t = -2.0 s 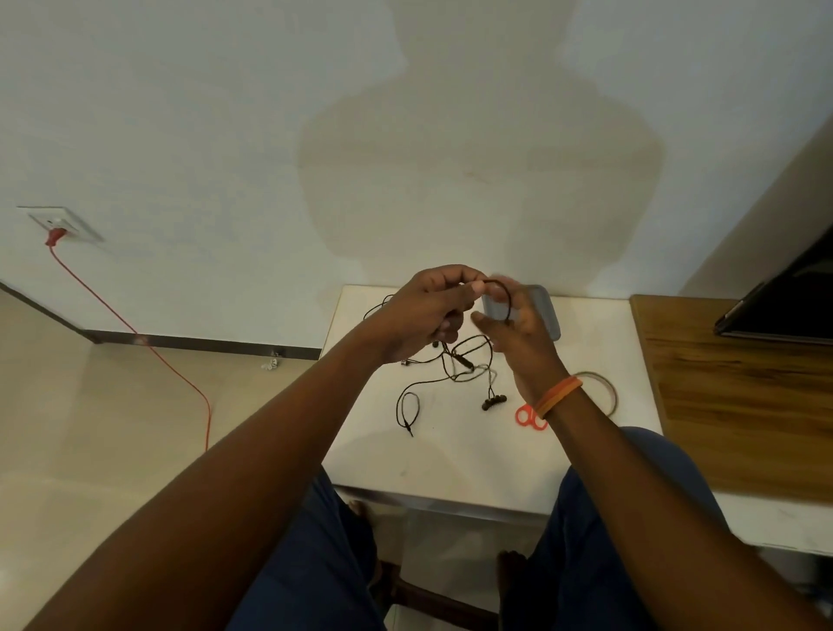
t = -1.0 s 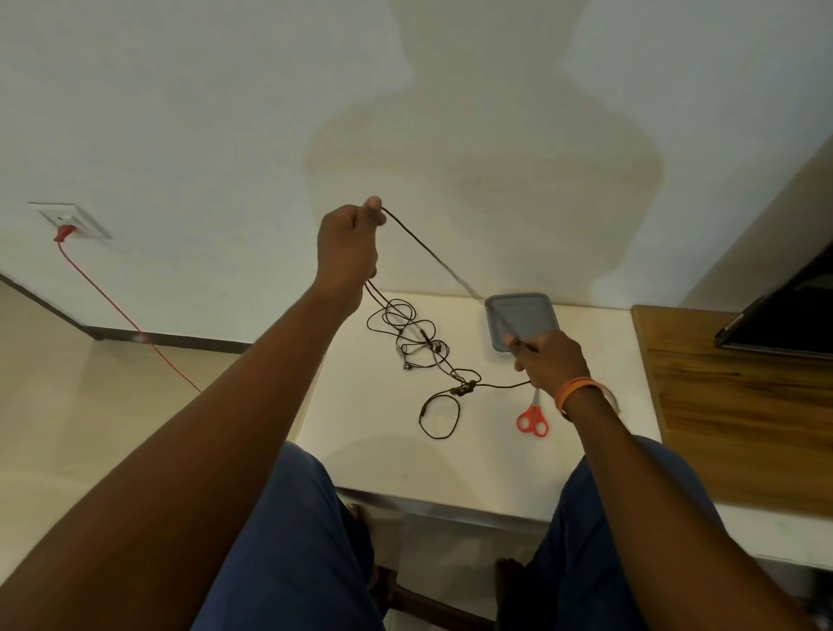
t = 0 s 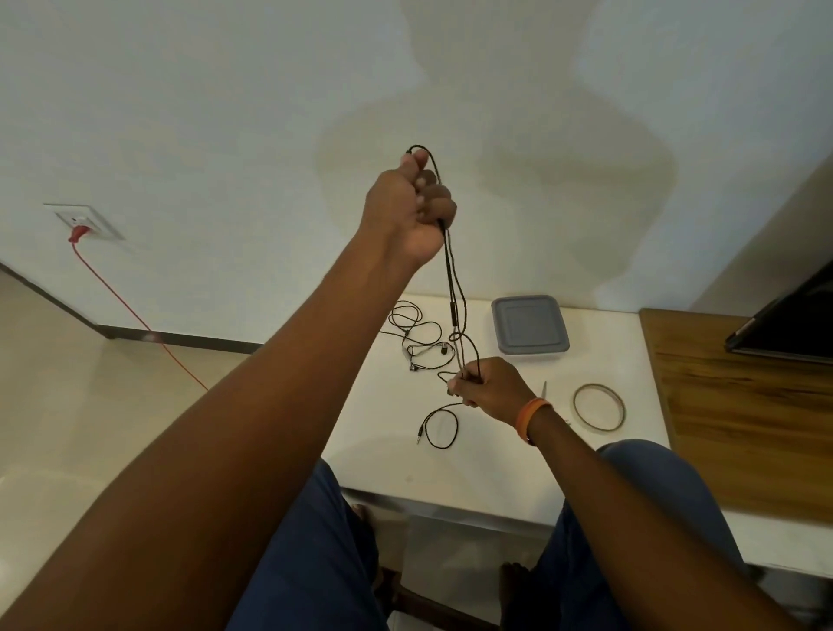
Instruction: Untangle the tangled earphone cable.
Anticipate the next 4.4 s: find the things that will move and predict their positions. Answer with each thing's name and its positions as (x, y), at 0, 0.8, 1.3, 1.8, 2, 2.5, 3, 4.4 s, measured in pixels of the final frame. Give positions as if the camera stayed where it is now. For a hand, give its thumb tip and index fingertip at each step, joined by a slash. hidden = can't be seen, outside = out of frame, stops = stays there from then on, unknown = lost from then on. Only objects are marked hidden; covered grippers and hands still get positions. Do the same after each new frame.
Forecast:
black wired earphones: (456, 325) (462, 350) (470, 379) (462, 376) (456, 373) (452, 362) (490, 374) (463, 377)
left hand: (418, 162)/(427, 163) (395, 254)/(409, 262) (468, 377)/(446, 369) (462, 380)/(434, 373) (427, 340)/(422, 367) (399, 352)/(407, 373) (500, 355)/(492, 355) (418, 396)/(426, 397)
right hand: (450, 382)/(456, 393) (469, 366)/(484, 391) (471, 358)/(474, 385) (478, 336)/(465, 364) (483, 342)/(478, 367) (529, 315)/(515, 334) (503, 326)/(493, 355) (530, 320)/(517, 339)

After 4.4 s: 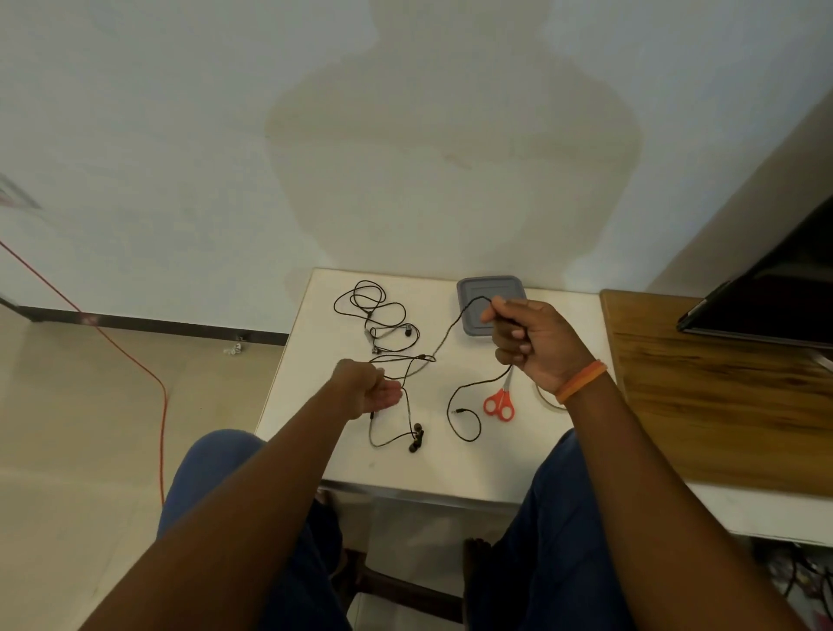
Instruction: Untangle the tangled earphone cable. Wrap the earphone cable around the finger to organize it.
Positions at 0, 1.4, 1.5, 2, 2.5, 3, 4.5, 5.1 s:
black wired earphones: (427, 360) (444, 347) (442, 347) (424, 374) (423, 373) (408, 380) (438, 380) (429, 404)
left hand: (380, 380)/(388, 381) (452, 354)/(447, 336) (443, 354)/(440, 344) (417, 356)/(417, 361) (422, 381)/(414, 398) (464, 393)/(484, 405) (432, 329)/(452, 363) (435, 316)/(476, 350)
right hand: (495, 301)/(482, 321) (470, 307)/(456, 313) (466, 312)/(450, 319) (455, 361)/(453, 356) (452, 354)/(449, 349) (453, 349)/(435, 349) (438, 358)/(439, 362) (443, 341)/(442, 382)

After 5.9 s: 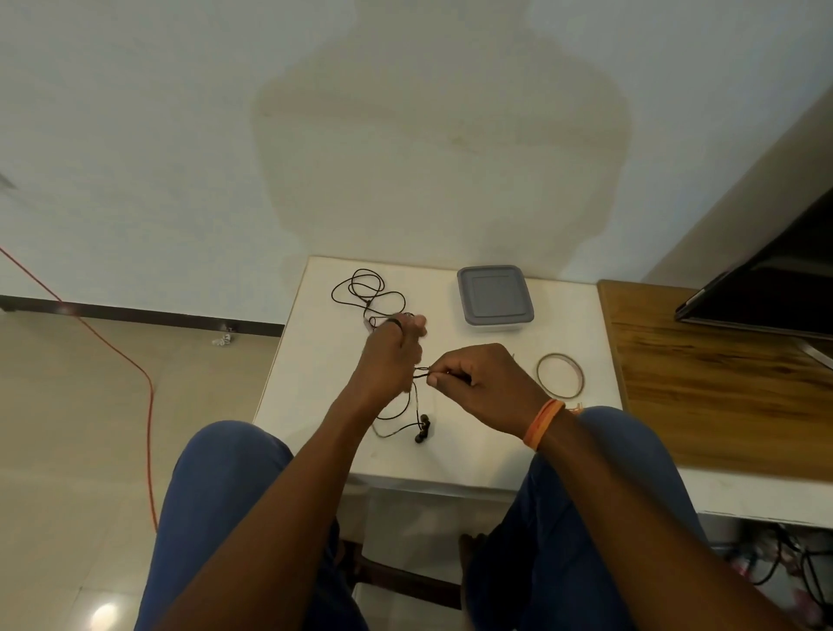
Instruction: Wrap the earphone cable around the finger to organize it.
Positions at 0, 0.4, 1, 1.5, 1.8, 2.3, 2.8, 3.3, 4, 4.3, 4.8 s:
black wired earphones: (415, 381) (434, 382) (407, 398) (400, 363) (399, 370) (418, 378) (413, 374) (447, 381) (464, 369) (463, 381) (433, 382)
left hand: (419, 314)/(424, 338) (452, 334)/(437, 403) (391, 295)/(383, 348) (356, 275)/(393, 279) (376, 309)/(340, 291) (420, 330)/(424, 354) (405, 323)/(420, 337) (439, 353)/(436, 380) (473, 362)/(451, 411) (453, 332)/(441, 387) (430, 308)/(418, 356)
right hand: (430, 370)/(426, 378) (446, 356)/(453, 365) (446, 336)/(451, 357) (417, 360)/(413, 382) (416, 375)/(431, 400) (438, 367)/(431, 378) (425, 373)/(418, 374) (461, 331)/(465, 360) (458, 321)/(477, 351) (463, 312)/(442, 335) (437, 346)/(423, 335)

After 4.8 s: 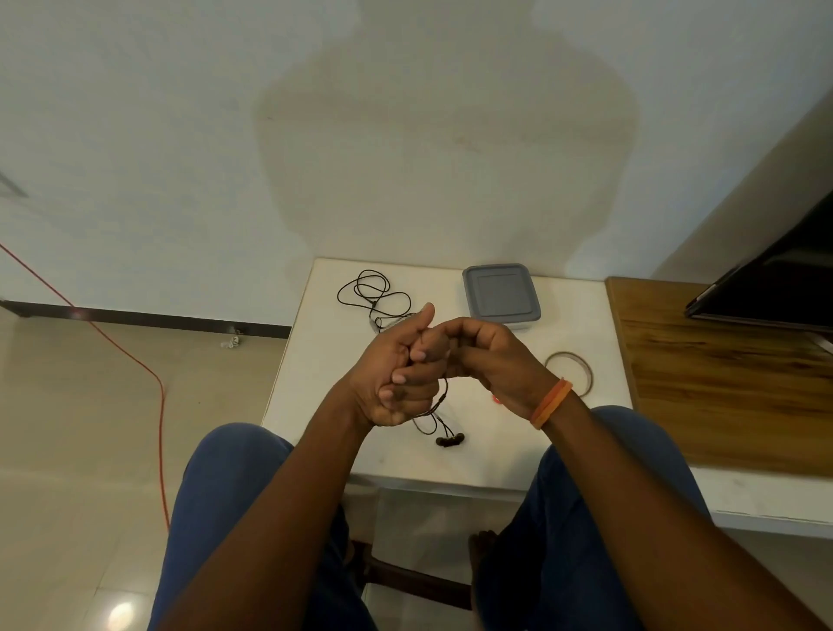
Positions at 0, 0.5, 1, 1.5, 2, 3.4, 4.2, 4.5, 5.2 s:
black wired earphones: (440, 384) (444, 346) (421, 374) (421, 375) (419, 359) (455, 362) (448, 338) (454, 352) (454, 366)
left hand: (436, 310)/(424, 358) (414, 304)/(408, 343) (440, 309)/(428, 344) (447, 310)/(441, 349) (381, 282)/(435, 282) (454, 340)/(430, 376) (434, 324)/(447, 347) (451, 347)/(453, 380) (473, 373)/(461, 405)
right hand: (443, 348)/(429, 337) (477, 325)/(458, 322) (462, 336)/(447, 307) (443, 331)/(417, 330) (443, 332)/(433, 371) (460, 375)/(452, 353) (460, 340)/(456, 346) (473, 319)/(470, 338) (492, 299)/(487, 323)

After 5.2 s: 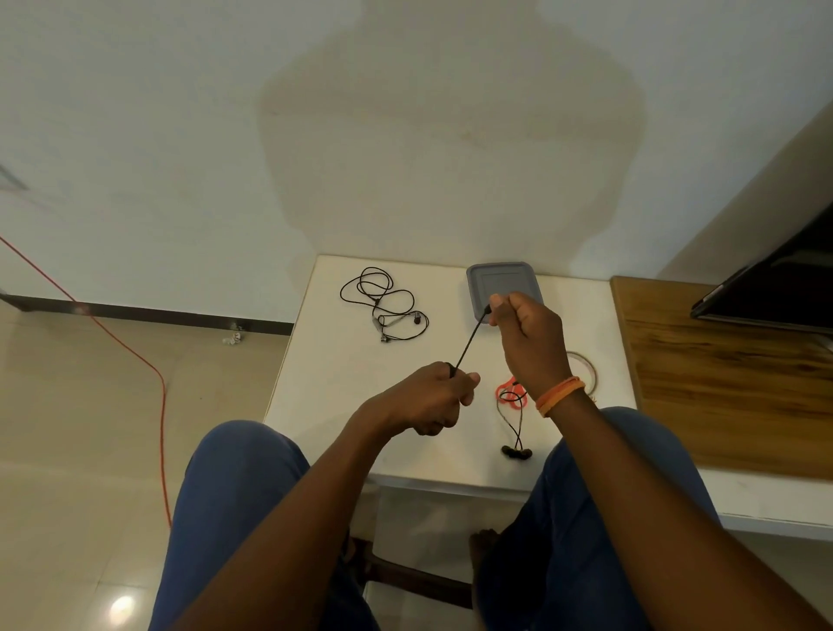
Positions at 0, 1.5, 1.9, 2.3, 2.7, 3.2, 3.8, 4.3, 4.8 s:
black wired earphones: (458, 364) (445, 359) (457, 370) (464, 364) (439, 347) (440, 348) (421, 338) (447, 379) (431, 368)
left hand: (478, 371)/(466, 404) (448, 336)/(460, 325) (461, 330)/(466, 388) (474, 339)/(461, 402) (418, 287)/(450, 324) (427, 294)/(453, 288) (444, 301)/(459, 308) (458, 334)/(476, 406) (442, 315)/(428, 378)
right hand: (497, 298)/(492, 321) (451, 370)/(448, 373) (459, 364)/(457, 360) (463, 352)/(462, 350) (459, 333)/(449, 345) (438, 360)/(437, 390) (437, 381)/(436, 383) (455, 381)/(455, 376) (449, 340)/(429, 335)

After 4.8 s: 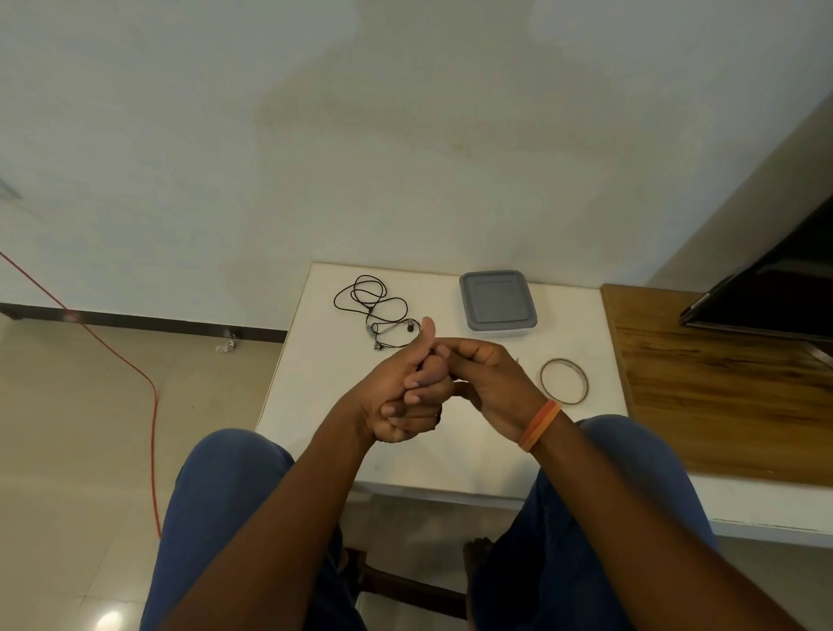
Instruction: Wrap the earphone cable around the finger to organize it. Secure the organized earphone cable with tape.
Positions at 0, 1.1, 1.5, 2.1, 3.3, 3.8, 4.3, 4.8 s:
black wired earphones: (423, 377) (428, 397) (446, 381) (450, 385) (445, 376) (439, 377) (456, 378) (457, 375)
left hand: (434, 324)/(420, 387) (452, 326)/(441, 374) (434, 335)/(437, 362) (457, 352)/(461, 383) (464, 370)/(467, 388) (448, 368)/(456, 387) (449, 369)/(448, 395) (446, 366)/(447, 394)
right hand: (441, 349)/(421, 344) (448, 356)/(438, 369) (456, 352)/(443, 367) (459, 352)/(442, 359) (464, 341)/(450, 354) (461, 348)/(449, 362) (528, 354)/(524, 365) (582, 401)/(594, 399)

